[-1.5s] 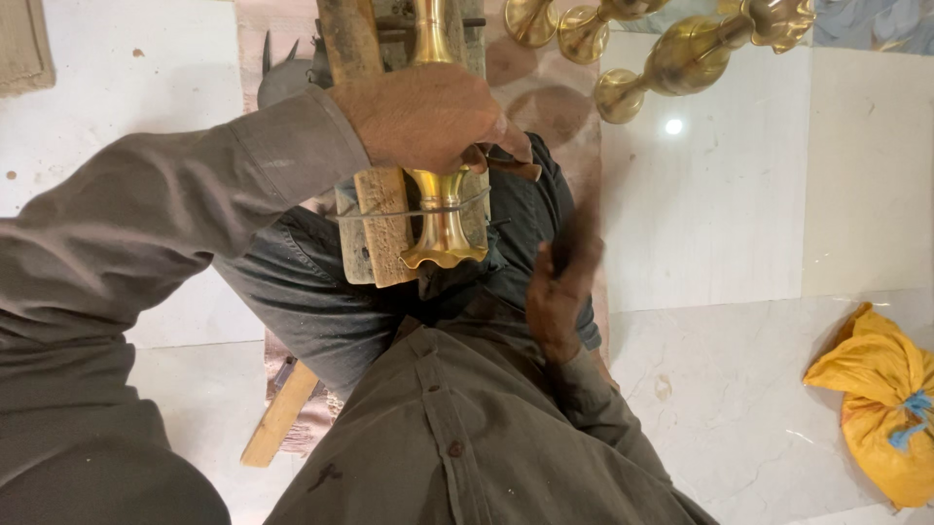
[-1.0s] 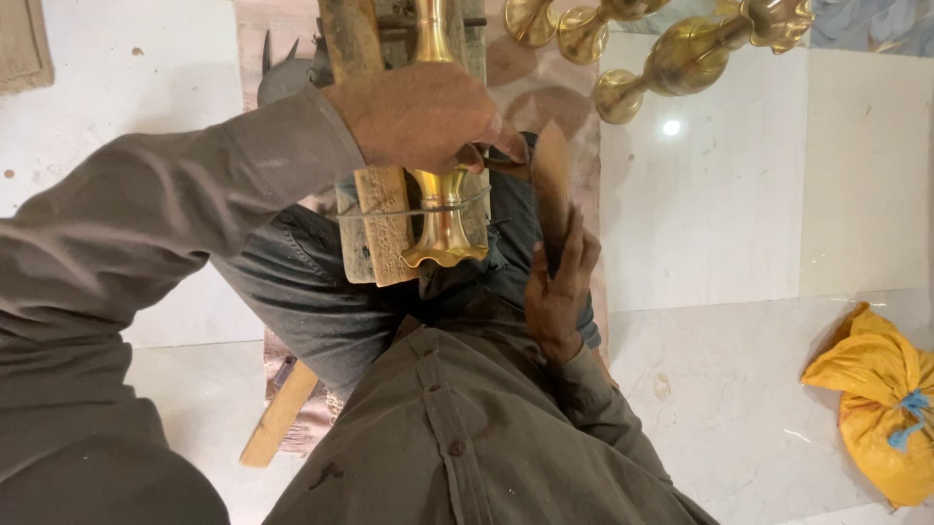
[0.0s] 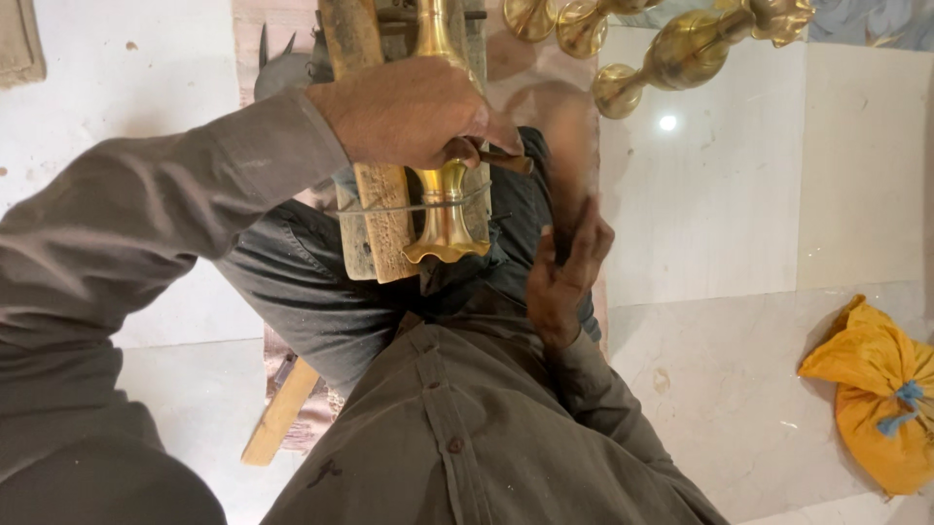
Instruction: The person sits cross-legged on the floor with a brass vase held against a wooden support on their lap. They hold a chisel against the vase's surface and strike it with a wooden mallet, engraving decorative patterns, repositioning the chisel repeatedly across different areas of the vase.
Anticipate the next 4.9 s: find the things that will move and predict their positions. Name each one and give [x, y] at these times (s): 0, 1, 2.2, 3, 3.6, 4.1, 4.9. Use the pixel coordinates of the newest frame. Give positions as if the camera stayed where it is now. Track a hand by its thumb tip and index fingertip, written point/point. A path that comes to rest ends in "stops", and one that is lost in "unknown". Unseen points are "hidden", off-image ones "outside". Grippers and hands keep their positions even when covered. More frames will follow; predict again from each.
wooden mallet: [569, 182] [597, 209] [576, 203] [609, 204] [501, 168] [512, 168] [547, 181]
small engraving chisel: [496, 157] [493, 163] [486, 165] [425, 101] [404, 188] [437, 171] [510, 127]
left hand: [476, 164]/[517, 149] [472, 170]/[511, 156] [461, 169]/[498, 158] [440, 120]/[472, 99] [426, 190]/[407, 162] [465, 197]/[451, 162] [477, 124]/[520, 109]
right hand: [544, 237]/[585, 204] [553, 233]/[612, 221] [554, 236]/[592, 209] [555, 241]/[600, 215] [458, 250]/[466, 208] [474, 248]/[471, 213] [537, 228]/[555, 189]

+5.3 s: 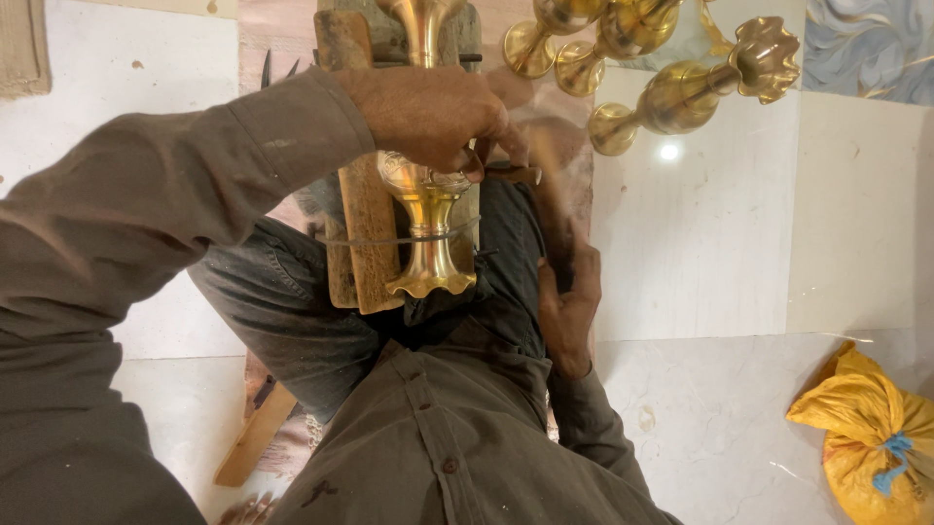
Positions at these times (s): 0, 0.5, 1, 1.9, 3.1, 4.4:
wooden mallet: [555, 211] [562, 220] [576, 202] [614, 163] [572, 135] [553, 71]
small engraving chisel: [504, 172] [501, 176] [501, 163] [495, 153] [487, 141] [456, 126]
left hand: [466, 165]/[515, 161] [470, 165]/[519, 164] [463, 157]/[510, 143] [459, 161]/[512, 135] [467, 159]/[494, 123] [455, 153]/[458, 103]
right hand: [546, 266]/[571, 224] [554, 260]/[584, 225] [570, 248]/[604, 207] [578, 222]/[627, 177] [589, 192]/[609, 141] [587, 126]/[593, 54]

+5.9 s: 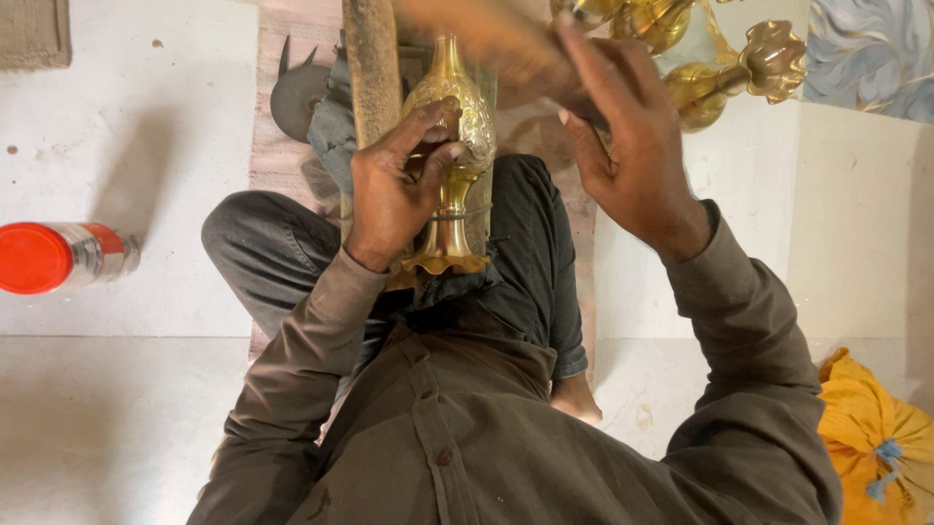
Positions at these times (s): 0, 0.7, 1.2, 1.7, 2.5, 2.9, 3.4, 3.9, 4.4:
wooden mallet: [533, 55] [523, 83] [514, 110] [527, 107] [525, 131] [538, 139] [549, 157] [531, 170] [533, 151]
small engraving chisel: [451, 125] [443, 132] [435, 149] [426, 157] hidden hidden hidden hidden hidden
left hand: [458, 150]/[448, 104] [457, 153]/[444, 112] [451, 157]/[441, 126] [450, 163]/[438, 143] [442, 170]/[435, 160] [438, 175]/[425, 155] [437, 184]/[434, 159] [457, 201]/[456, 181] [448, 181]/[446, 168]
right hand: [576, 100]/[577, 27] [601, 121]/[543, 67] [572, 121]/[516, 94] [567, 118]/[510, 92] [537, 148]/[492, 129] [533, 150]/[491, 124] [542, 171]/[491, 149] [535, 188]/[479, 173] [547, 166]/[506, 139]

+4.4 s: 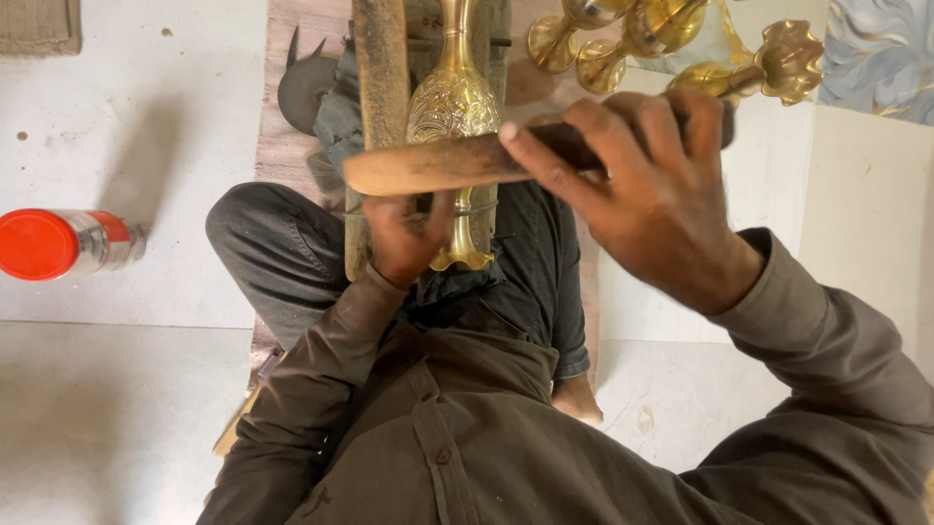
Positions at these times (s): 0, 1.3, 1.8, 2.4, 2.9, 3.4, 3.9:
wooden mallet: [540, 150] [531, 74] [576, 74] [522, 48] [544, 38] [565, 47] [569, 48]
small engraving chisel: hidden [434, 132] [438, 131] [442, 116] [447, 113] stops
left hand: [454, 177]/[452, 164] [459, 144]/[448, 120] [460, 143]/[445, 128] [462, 134]/[454, 110] [462, 135]/[454, 104] [466, 140]/[467, 91] [465, 142]/[466, 95]
right hand: [554, 165]/[512, 137] [616, 96]/[541, 54] [580, 95]/[523, 52] [631, 85]/[562, 31] [655, 82]/[586, 40] [623, 109]/[627, 34] [604, 104]/[607, 29]

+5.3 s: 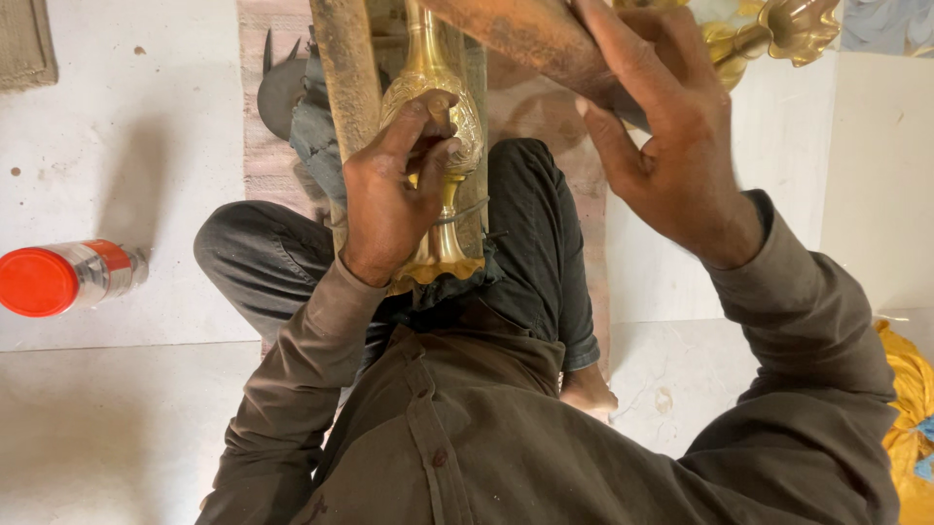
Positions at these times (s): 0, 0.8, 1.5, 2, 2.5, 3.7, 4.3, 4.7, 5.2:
wooden mallet: [547, 41] [498, 65] [494, 90] [504, 69] [505, 131] [541, 135] [538, 128] [589, 101] [548, 89]
small engraving chisel: [441, 120] [439, 123] [437, 136] [443, 132] hidden [374, 117] [400, 129] [405, 136] [376, 142]
left hand: [454, 145]/[450, 100] [449, 145]/[441, 115] [447, 148]/[441, 120] [451, 151]/[443, 118] [445, 164]/[441, 150] [390, 125]/[360, 73] [424, 148]/[404, 99] [426, 154]/[406, 121] [403, 156]/[365, 119]
right hand: [601, 97]/[581, 33] [593, 115]/[549, 63] [589, 128]/[551, 80] [594, 137]/[567, 78] [584, 132]/[553, 105] [557, 200]/[575, 135] [585, 180]/[581, 120] [613, 106]/[564, 83] [610, 103]/[541, 62]

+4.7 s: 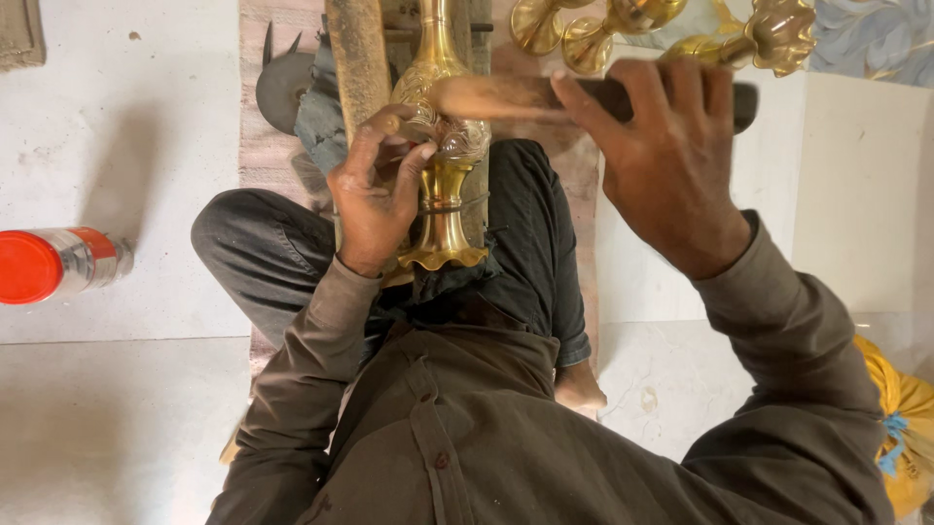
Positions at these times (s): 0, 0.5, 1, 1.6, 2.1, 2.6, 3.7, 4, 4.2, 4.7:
wooden mallet: [591, 101] [556, 85] [577, 76] [531, 85] [529, 91] [482, 115] [509, 129] [467, 161] [516, 123] [546, 135]
small engraving chisel: [410, 130] [382, 134] [408, 133] [405, 150] hidden hidden hidden hidden hidden hidden
left hand: [429, 148]/[412, 114] [407, 149]/[373, 110] [429, 147]/[408, 113] [427, 153]/[411, 134] [423, 157]/[406, 139] [423, 164]/[406, 145] [430, 186]/[429, 169] [451, 188]/[468, 165] [429, 170]/[419, 151] [432, 178]/[422, 161]
right hand: [614, 107]/[569, 82] [613, 102]/[552, 58] [601, 107]/[553, 61] [528, 105]/[465, 79] [513, 117]/[452, 96] [495, 140]/[435, 116] [486, 148]/[432, 136] [495, 178]/[424, 175] [514, 140]/[454, 126] [535, 147]/[472, 127]

